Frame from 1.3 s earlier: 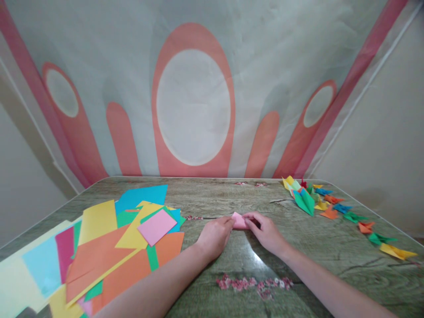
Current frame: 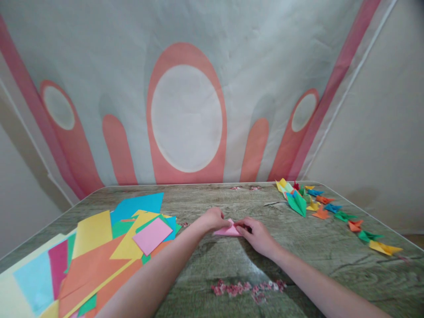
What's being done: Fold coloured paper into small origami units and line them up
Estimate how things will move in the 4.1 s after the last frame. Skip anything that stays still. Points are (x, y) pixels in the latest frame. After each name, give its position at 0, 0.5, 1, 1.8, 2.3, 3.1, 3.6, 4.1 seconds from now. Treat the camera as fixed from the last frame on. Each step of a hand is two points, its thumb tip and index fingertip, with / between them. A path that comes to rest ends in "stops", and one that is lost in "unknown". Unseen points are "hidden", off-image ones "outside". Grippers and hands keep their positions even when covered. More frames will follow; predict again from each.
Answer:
small pink origami paper: (229, 230) (229, 232) (239, 226) (238, 210) (238, 213) (245, 219) (245, 221) (246, 224)
left hand: (229, 225)/(224, 223) (230, 228)/(226, 228) (234, 227)/(235, 217) (224, 198)/(238, 205) (238, 212)/(240, 211) (244, 218)/(248, 219) (245, 218)/(250, 222) (246, 219)/(250, 224)
right hand: (238, 227)/(234, 228) (239, 227)/(235, 224) (248, 216)/(244, 210) (249, 221)/(241, 219) (248, 221)/(246, 222) (250, 216)/(250, 219) (249, 217)/(249, 221) (249, 217)/(250, 216)

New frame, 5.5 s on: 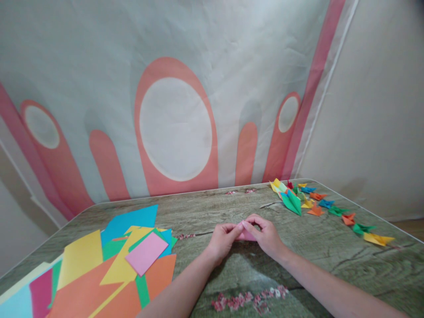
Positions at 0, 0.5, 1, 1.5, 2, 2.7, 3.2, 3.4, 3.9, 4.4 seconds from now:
small pink origami paper: (244, 232) (243, 236) (243, 232) (242, 229) (242, 230) (240, 232) (234, 227) stops
left hand: (243, 226)/(248, 234) (240, 234)/(244, 232) (252, 251)/(248, 241) (250, 251)/(247, 239) (248, 254)/(247, 240) (247, 255)/(245, 245) (241, 248)/(238, 237) stops
right hand: (246, 224)/(245, 229) (242, 225)/(244, 229) (242, 225)/(243, 229) (242, 224)/(245, 227) (243, 225)/(245, 226) (243, 225)/(245, 225) (249, 237)/(235, 233) (247, 241)/(235, 236) (240, 240)/(236, 235) (248, 238)/(243, 235)

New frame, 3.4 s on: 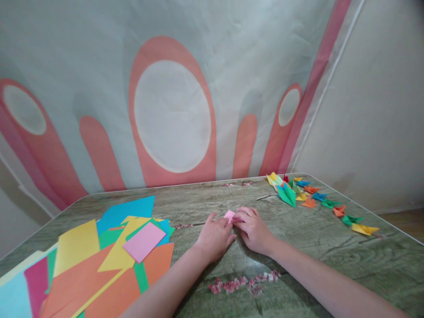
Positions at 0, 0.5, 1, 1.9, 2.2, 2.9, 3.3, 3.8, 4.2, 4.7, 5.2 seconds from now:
small pink origami paper: (230, 216) (230, 217) (231, 219) (231, 218) (230, 219) (231, 219) (231, 219) (231, 221) (229, 220) (231, 224) (232, 227)
left hand: (237, 237)/(234, 227) (238, 238)/(234, 225) (237, 238)/(233, 228) (237, 238)/(234, 227) (228, 235)/(223, 230) (216, 237)/(218, 235) (217, 235)/(220, 231) (219, 229)/(217, 232) (221, 228)/(224, 220) (225, 221)/(225, 213) (230, 225)/(229, 219)
right hand: (243, 231)/(231, 226) (236, 230)/(232, 225) (243, 228)/(239, 225) (240, 231)/(236, 226) (239, 227)/(238, 227) (251, 226)/(252, 230) (244, 219)/(242, 216) (241, 221)/(241, 221) (240, 225)/(240, 226) stops

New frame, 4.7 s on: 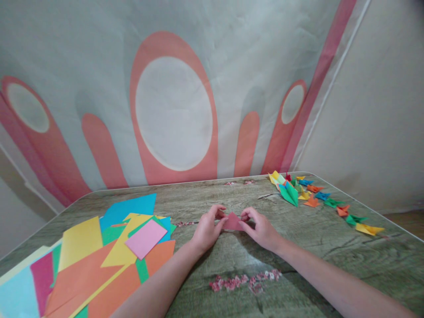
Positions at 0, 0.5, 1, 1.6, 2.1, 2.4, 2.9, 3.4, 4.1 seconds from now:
left hand: (226, 219)/(226, 211) (231, 223)/(230, 217) (230, 223)/(231, 224) (223, 230)/(227, 230) (229, 230)/(230, 233) (229, 229)/(231, 231) (226, 220)/(227, 224) (236, 229)/(233, 218) (255, 256)/(241, 226)
right hand: (242, 223)/(241, 219) (241, 226)/(241, 222) (244, 222)/(237, 221) (251, 220)/(237, 218) (247, 221)/(239, 219) (247, 226)/(238, 226) (242, 222)/(244, 227) (241, 217)/(244, 222) (241, 218)/(239, 218)

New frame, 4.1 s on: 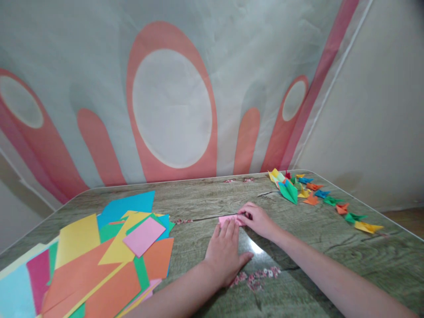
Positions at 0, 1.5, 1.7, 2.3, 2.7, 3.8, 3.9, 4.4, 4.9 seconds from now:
small pink origami paper: (231, 220) (232, 223) (232, 224) (231, 228) (231, 229) (234, 223) stops
left hand: (254, 253)/(240, 224) (231, 230)/(227, 229) (231, 231)/(226, 229) (231, 235)/(224, 227) (231, 240)/(224, 228) (230, 221)/(231, 219) (231, 221)/(232, 221) (229, 218)/(230, 218) (229, 217)/(229, 218)
right hand: (239, 216)/(238, 216) (239, 224)/(239, 219) (239, 224)/(239, 219) (239, 228)/(238, 221) (240, 230)/(237, 221) (239, 219)/(239, 224) (239, 219)/(238, 224) (242, 216)/(233, 211) (242, 211)/(235, 212)

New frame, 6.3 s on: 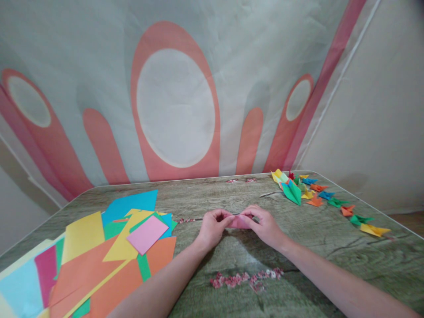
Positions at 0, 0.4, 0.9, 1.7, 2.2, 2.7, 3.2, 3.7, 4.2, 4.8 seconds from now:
small pink origami paper: (238, 222) (239, 222) (238, 225) (236, 219) stops
left hand: (235, 218)/(233, 220) (235, 218)/(235, 219) (233, 218)/(234, 221) (238, 234)/(237, 222) (240, 241)/(237, 223) (239, 239)/(237, 227) (237, 236)/(234, 226) stops
right hand: (243, 217)/(241, 220) (243, 217)/(241, 220) (242, 219)/(242, 222) (238, 213)/(237, 217) (238, 213)/(238, 216) (238, 213)/(238, 216) (239, 208)/(237, 207) (238, 227)/(235, 224) (238, 228)/(236, 226) (247, 226)/(248, 229)

